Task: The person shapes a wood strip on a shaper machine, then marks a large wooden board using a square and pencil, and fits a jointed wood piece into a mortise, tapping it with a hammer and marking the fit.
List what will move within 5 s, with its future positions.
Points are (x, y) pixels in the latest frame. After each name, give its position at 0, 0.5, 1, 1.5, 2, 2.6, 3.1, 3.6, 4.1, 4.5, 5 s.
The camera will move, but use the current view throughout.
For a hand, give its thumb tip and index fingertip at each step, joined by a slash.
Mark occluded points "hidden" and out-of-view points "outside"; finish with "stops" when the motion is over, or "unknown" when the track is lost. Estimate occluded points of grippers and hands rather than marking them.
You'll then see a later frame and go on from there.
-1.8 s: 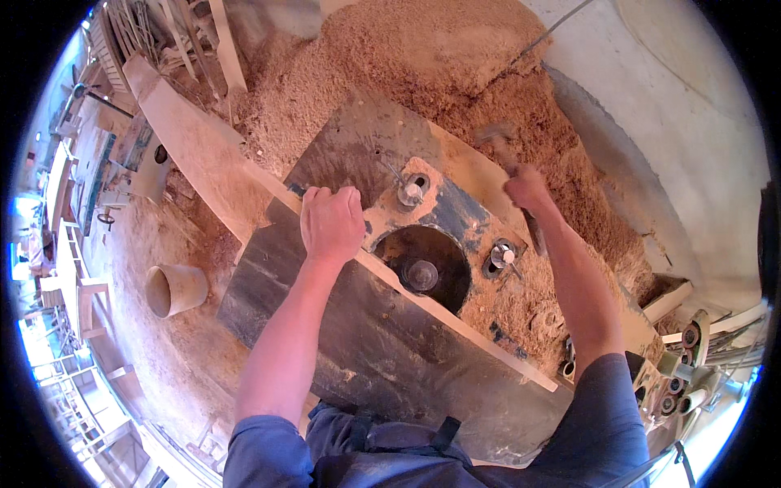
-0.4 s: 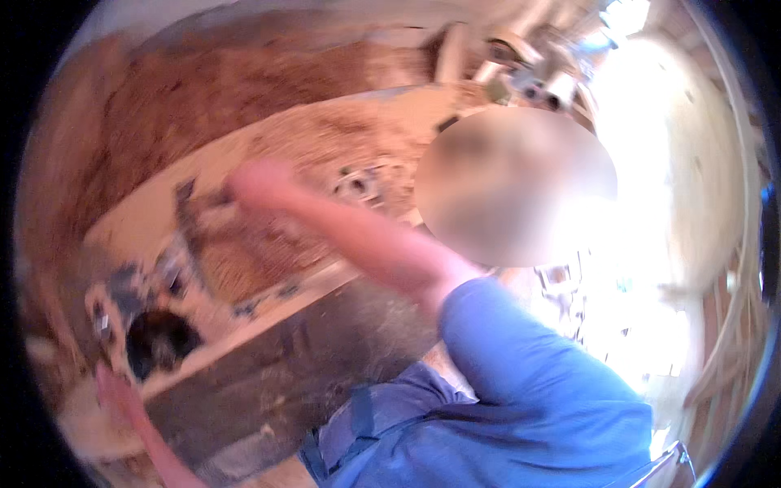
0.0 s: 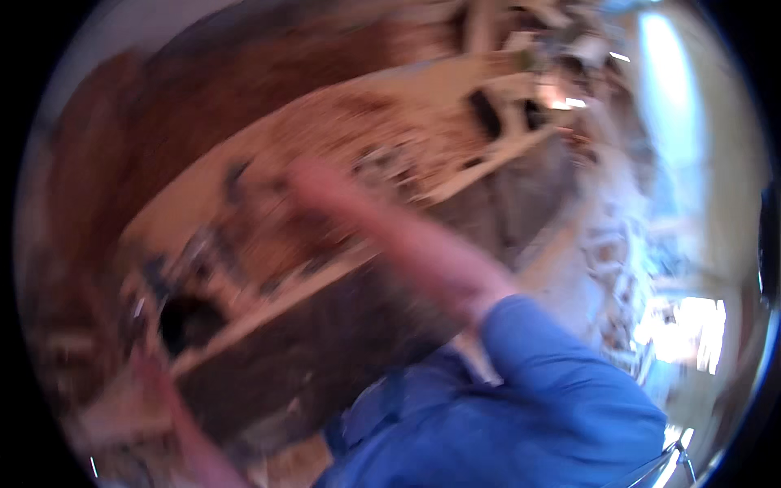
wooden-handled hammer: (266, 183) (272, 161) (238, 138) (185, 179) (193, 155) (322, 174) (331, 183) (329, 224) (417, 194) stops
steel T-handle clamp bolt: (199, 250) (199, 250) (199, 250) (199, 250) (199, 250) (199, 250) (199, 250) (199, 250) (222, 234) (218, 239) (214, 244)
left hand: (150, 345)/(139, 339) (156, 331)/(165, 338) (156, 326)/(165, 328) (157, 324)/(166, 326) (158, 325)/(168, 326) (160, 330)/(167, 333) (166, 321)/(170, 322) (153, 325)/(153, 320) (248, 241)/(226, 233) (241, 230)/(230, 219) (237, 231)/(192, 243)
right hand: (297, 206)/(299, 190) (308, 161)/(300, 155) (267, 139)/(263, 129) (206, 173)/(202, 166) (216, 145)/(203, 137) (361, 189)/(357, 167) (345, 226)/(353, 204) (351, 258)/(355, 234) (397, 219)/(403, 211) (399, 214)/(405, 204) (403, 220)/(409, 206)

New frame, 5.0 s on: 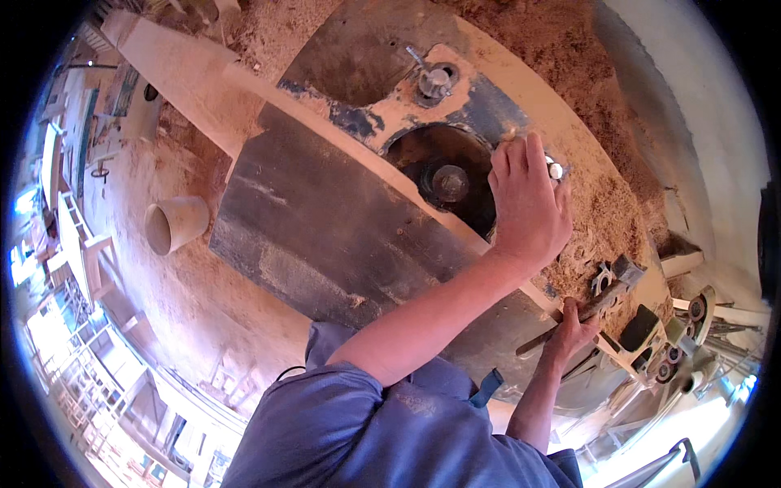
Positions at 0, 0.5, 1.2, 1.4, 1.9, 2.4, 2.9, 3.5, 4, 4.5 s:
wooden-handled hammer: (596, 305) (587, 298) (615, 208) (603, 189) (598, 174) (499, 57) (474, 7) (549, 84) (624, 191) (577, 263)
left hand: (561, 187)/(533, 134) (552, 176)/(538, 119) (363, 79)/(351, 63) (362, 80)/(354, 67) (373, 90)/(370, 84) (376, 95)/(375, 81) (375, 95)/(374, 87) (368, 91)/(368, 81) (352, 81)/(355, 68) (326, 56)/(322, 41)
right hand: (571, 299)/(580, 297) (563, 297)/(567, 303) (594, 188)/(595, 180) (589, 186)/(592, 176) (609, 201)/(614, 189) (515, 72)/(514, 52) (509, 37)/(508, 21) (589, 127)/(584, 100) (630, 227)/(633, 215) (581, 283)/(585, 276)

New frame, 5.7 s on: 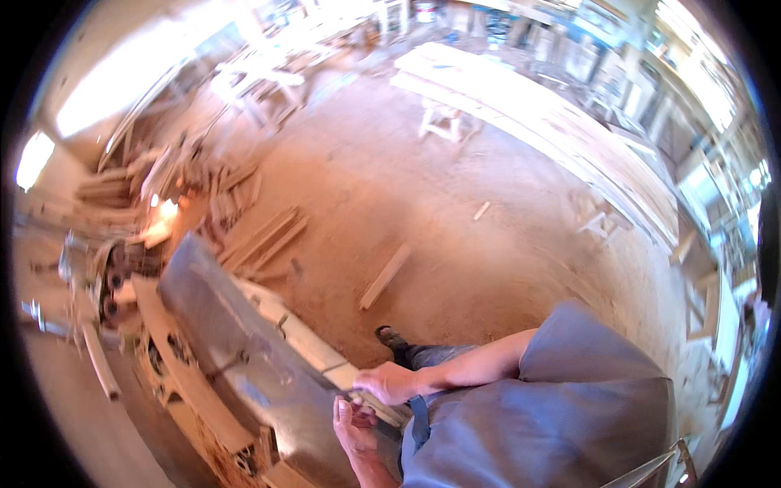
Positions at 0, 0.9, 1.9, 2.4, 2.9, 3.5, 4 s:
shiny steel try square: (345, 396) (474, 266) (417, 123) (424, 106) (376, 96) (325, 79) (326, 72)
red pencil: hidden hidden (419, 58) (419, 58) (419, 58) (446, 66) hidden
left hand: (343, 405)/(348, 401) (513, 268)/(515, 269) (452, 128)/(446, 130) (443, 114)/(436, 118) (394, 110)/(389, 114) (351, 87)/(349, 90) (361, 79)/(358, 82)
right hand: (363, 393)/(359, 389) (521, 273)/(519, 276) (568, 181)/(569, 183) (484, 113)/(480, 112) (429, 65)/(427, 63) (445, 72)/(450, 73) (427, 68)/(429, 71)

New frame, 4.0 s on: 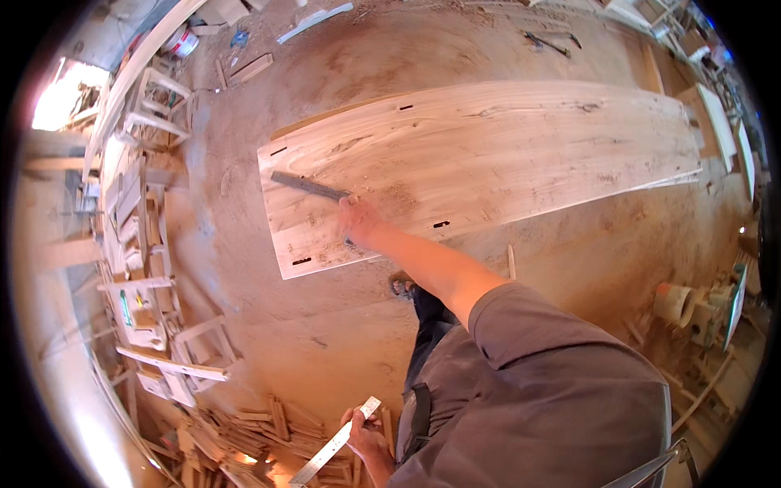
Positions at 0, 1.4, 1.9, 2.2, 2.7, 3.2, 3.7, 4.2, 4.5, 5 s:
shiny steel try square: (325, 454) (230, 412) (281, 369) (370, 329) (470, 272) (555, 214) (609, 172) (638, 161) (683, 176) (689, 199)
dark steel try square: (320, 189) (208, 333) (368, 204) (612, 175) (400, 209) (637, 147) (646, 140) (678, 149) (703, 191) (710, 199)
red pencil: hidden (223, 317) (408, 209) (620, 186) (425, 203) hidden hidden hidden (712, 196) (716, 216)
left hand: (356, 412)/(351, 408) (266, 382)/(262, 378) (302, 361)/(301, 356) (370, 331)/(372, 328) (440, 268)/(438, 262) (541, 230)/(539, 220) (616, 194)/(612, 191) (641, 177)/(635, 173) (682, 203)/(678, 205) (690, 198)/(688, 199)
right hand: (344, 217)/(348, 211) (240, 322)/(240, 322) (397, 223)/(395, 220) (599, 194)/(592, 198) (430, 219)/(430, 212) (649, 178)/(645, 183) (652, 158)/(650, 155) (685, 173)/(682, 174) (704, 193)/(702, 194) (707, 211)/(708, 214)

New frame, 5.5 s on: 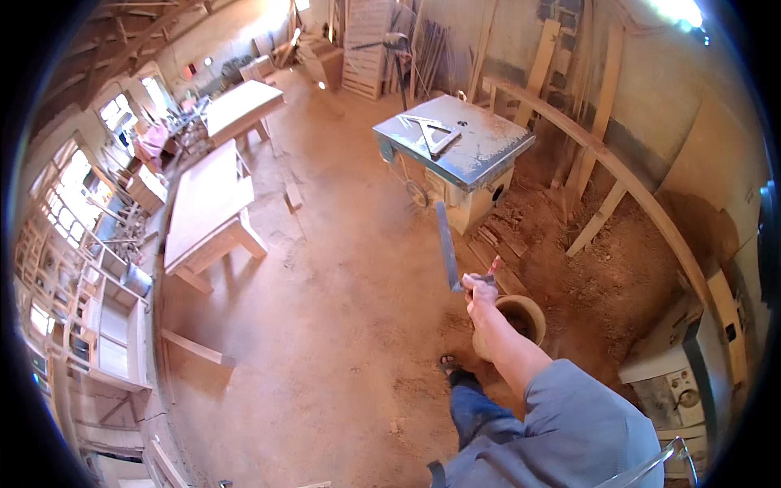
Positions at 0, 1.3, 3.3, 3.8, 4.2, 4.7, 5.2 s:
dark steel try square: (449, 259) (461, 182) (346, 471) outside outside outside outside
red pencil: (493, 267) hidden (326, 437) outside outside outside hidden
left hand: (388, 466)/(391, 467) (338, 304)/(334, 305) (471, 438)/(472, 429) (503, 335)/(501, 329) (546, 413)/(544, 409) outside outside
right hand: (464, 281)/(472, 280) (481, 194)/(481, 188) (340, 430)/(340, 422) outside outside outside unknown

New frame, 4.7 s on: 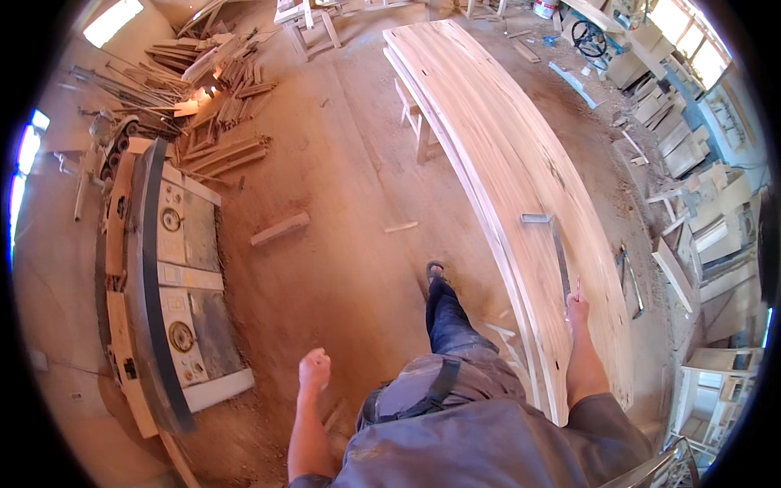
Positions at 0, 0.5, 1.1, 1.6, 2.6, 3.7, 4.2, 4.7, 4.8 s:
dark steel try square: (560, 250) (518, 211) hidden hidden hidden hidden hidden hidden hidden
red pencil: (578, 288) (524, 182) (500, 142) hidden hidden hidden hidden hidden hidden
left hand: (316, 359)/(314, 360) (330, 372)/(333, 372) (257, 206)/(256, 211) (275, 131)/(276, 136) (249, 97)/(248, 98) (302, 58)/(301, 59) (310, 35)/(310, 38) (356, 15)/(356, 18) (363, 8)/(364, 12)
right hand: (567, 296)/(565, 302) (525, 192)/(528, 189) (466, 153)/(469, 148) (416, 106)/(420, 103) (339, 73)/(342, 76) (394, 29)/(395, 30) (379, 4)/(379, 6) outside outside

